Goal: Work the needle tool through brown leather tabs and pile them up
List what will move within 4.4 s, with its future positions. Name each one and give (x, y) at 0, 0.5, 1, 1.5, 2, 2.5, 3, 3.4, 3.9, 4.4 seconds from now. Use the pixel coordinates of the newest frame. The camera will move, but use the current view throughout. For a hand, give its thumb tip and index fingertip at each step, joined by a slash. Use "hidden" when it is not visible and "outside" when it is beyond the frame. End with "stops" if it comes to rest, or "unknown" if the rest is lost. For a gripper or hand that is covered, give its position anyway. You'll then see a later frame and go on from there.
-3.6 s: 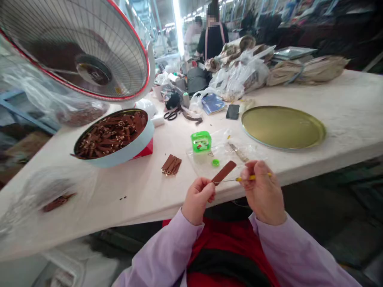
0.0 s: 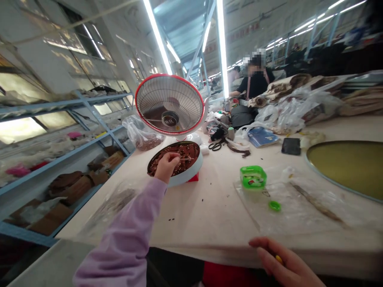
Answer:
yellow-handled needle tool: hidden (301, 260) (316, 264) (301, 258) (301, 258) (302, 259) (304, 262) (308, 265) (307, 268) (301, 269)
brown leather tab: hidden (267, 235) (291, 232) (279, 228) (277, 229) (280, 231) (288, 236) (287, 241) (285, 238) (288, 241)
left hand: (178, 159)/(179, 157) (262, 231)/(262, 212) (285, 265)/(281, 270) (279, 257)/(275, 262) (282, 258)/(277, 263) (281, 259)/(273, 263) (283, 266)/(277, 269) (280, 269)/(276, 273) (278, 266)/(274, 272) (274, 262)/(273, 268)

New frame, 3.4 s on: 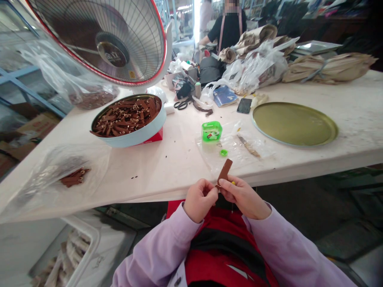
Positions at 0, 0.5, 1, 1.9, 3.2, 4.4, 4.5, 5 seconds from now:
yellow-handled needle tool: (234, 183) (233, 185) (229, 187) (232, 187) (234, 189) (246, 146) (244, 145) (240, 146)
brown leather tab: (224, 172) (224, 171) (225, 173) (229, 175) (232, 179) (214, 155) (212, 154) (211, 153)
left hand: (217, 191)/(214, 194) (216, 189)/(213, 194) (214, 188)/(213, 192) (220, 186)/(213, 190) (219, 185)/(214, 189) (209, 161)/(208, 165) (208, 159)/(207, 163) (207, 157)/(206, 160)
right hand: (219, 180)/(220, 187) (217, 181)/(218, 186) (216, 182)/(218, 186) (220, 184)/(221, 188) (219, 184)/(218, 189) (247, 138)/(243, 142) (241, 137)/(240, 140) (240, 139)/(238, 143)

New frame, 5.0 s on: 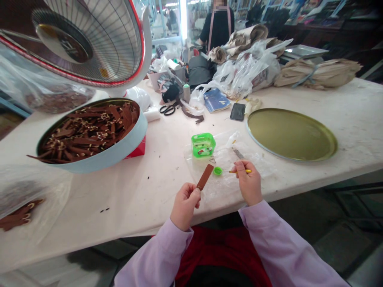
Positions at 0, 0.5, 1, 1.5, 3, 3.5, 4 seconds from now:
yellow-handled needle tool: (239, 171) (270, 213) (300, 255) (237, 242) (233, 218) (254, 249) (251, 257)
brown leather tab: (205, 177) (221, 187) (226, 199) (224, 205) (158, 185) stops
left hand: (200, 190)/(198, 193) (219, 215)/(214, 217) (220, 239)/(217, 241) (213, 243)/(210, 242) (91, 133)/(91, 136) (232, 276)/(220, 255) (227, 260)/(216, 261)
right hand: (240, 163)/(237, 166) (289, 193)/(274, 199) (300, 231)/(276, 227) (212, 239)/(215, 242) (213, 214)/(208, 209) (226, 235)/(225, 237) (223, 250)/(221, 246)

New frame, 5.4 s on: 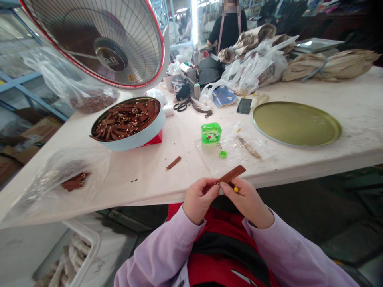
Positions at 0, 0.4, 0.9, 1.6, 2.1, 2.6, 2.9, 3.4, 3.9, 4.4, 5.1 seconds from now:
yellow-handled needle tool: (236, 190) (247, 167) (241, 147) (253, 159) (272, 175) (232, 182) (216, 178) (220, 169) (218, 175) (239, 186) (240, 193)
brown leather tab: (231, 175) (216, 165) (210, 156) (223, 159) (224, 170) (223, 171) (204, 165) (170, 161) stops
left hand: (220, 187)/(219, 184) (211, 175)/(209, 177) (206, 161)/(205, 165) (221, 168)/(218, 172) (218, 180)/(215, 182) (215, 184)/(212, 186) (192, 173)/(192, 175) (141, 122)/(141, 124) (125, 115)/(126, 115) (221, 188)/(212, 191) (228, 204)/(219, 197)
right hand: (221, 183)/(220, 189) (250, 152)/(240, 155) (241, 140)/(237, 143) (267, 143)/(256, 150) (286, 159)/(267, 162) (215, 179)/(218, 184) (205, 175)/(204, 175) (207, 167)/(204, 169) (204, 174)/(202, 177) (217, 180)/(218, 181) (224, 191)/(224, 196)

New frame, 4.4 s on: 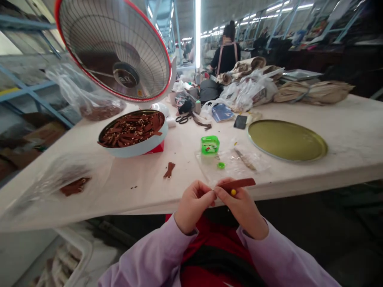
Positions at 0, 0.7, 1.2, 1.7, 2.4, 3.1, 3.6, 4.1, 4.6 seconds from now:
yellow-handled needle tool: (233, 192) (235, 199) (232, 198) (234, 196) (233, 193) (240, 182) (241, 159) (246, 162) (248, 176)
brown leather tab: (238, 184) (233, 188) (233, 188) (232, 187) (231, 184) (220, 176) (212, 163) (215, 163) (225, 172)
left hand: (218, 194)/(210, 196) (224, 208)/(216, 203) (222, 201)/(213, 200) (219, 197)/(219, 194) (219, 192)/(217, 192) (211, 184)/(209, 187) (206, 170)/(205, 173) (211, 171)/(208, 174) (217, 181)/(214, 184)
right hand: (214, 186)/(215, 188) (221, 196)/(220, 202) (216, 193)/(217, 200) (219, 191)/(219, 200) (220, 187)/(220, 197) (238, 167)/(230, 169) (240, 151)/(236, 155) (254, 151)/(246, 156) (262, 162)/(250, 169)

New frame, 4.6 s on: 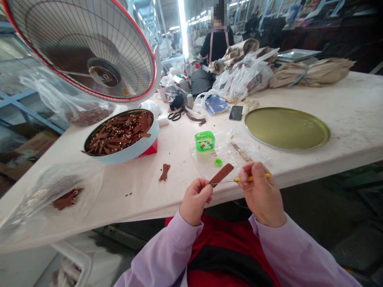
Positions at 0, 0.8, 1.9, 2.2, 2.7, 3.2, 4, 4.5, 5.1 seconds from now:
yellow-handled needle tool: (246, 179) (217, 190) (216, 179) (226, 193) (231, 200) (231, 196) (232, 203) (230, 191) (236, 154)
brown leather tab: (221, 175) (209, 179) hidden hidden hidden hidden hidden hidden hidden
brown leather tab: hidden hidden (176, 159) (214, 179) (224, 181) (221, 181) (226, 189) (221, 183) (207, 162)
left hand: (212, 186)/(210, 188) (201, 193)/(199, 194) (176, 155)/(174, 156) (206, 182)/(205, 181) (214, 202)/(211, 207) (213, 206)/(211, 209) (217, 204)/(209, 205) (211, 193)/(211, 192) (203, 169)/(203, 173)
right hand: (261, 163)/(248, 170) (200, 191)/(202, 194) (203, 176)/(199, 178) (208, 189)/(209, 193) (214, 199)/(212, 199) (214, 194)/(215, 197) (215, 198)/(215, 204) (215, 188)/(213, 189) (237, 145)/(232, 149)

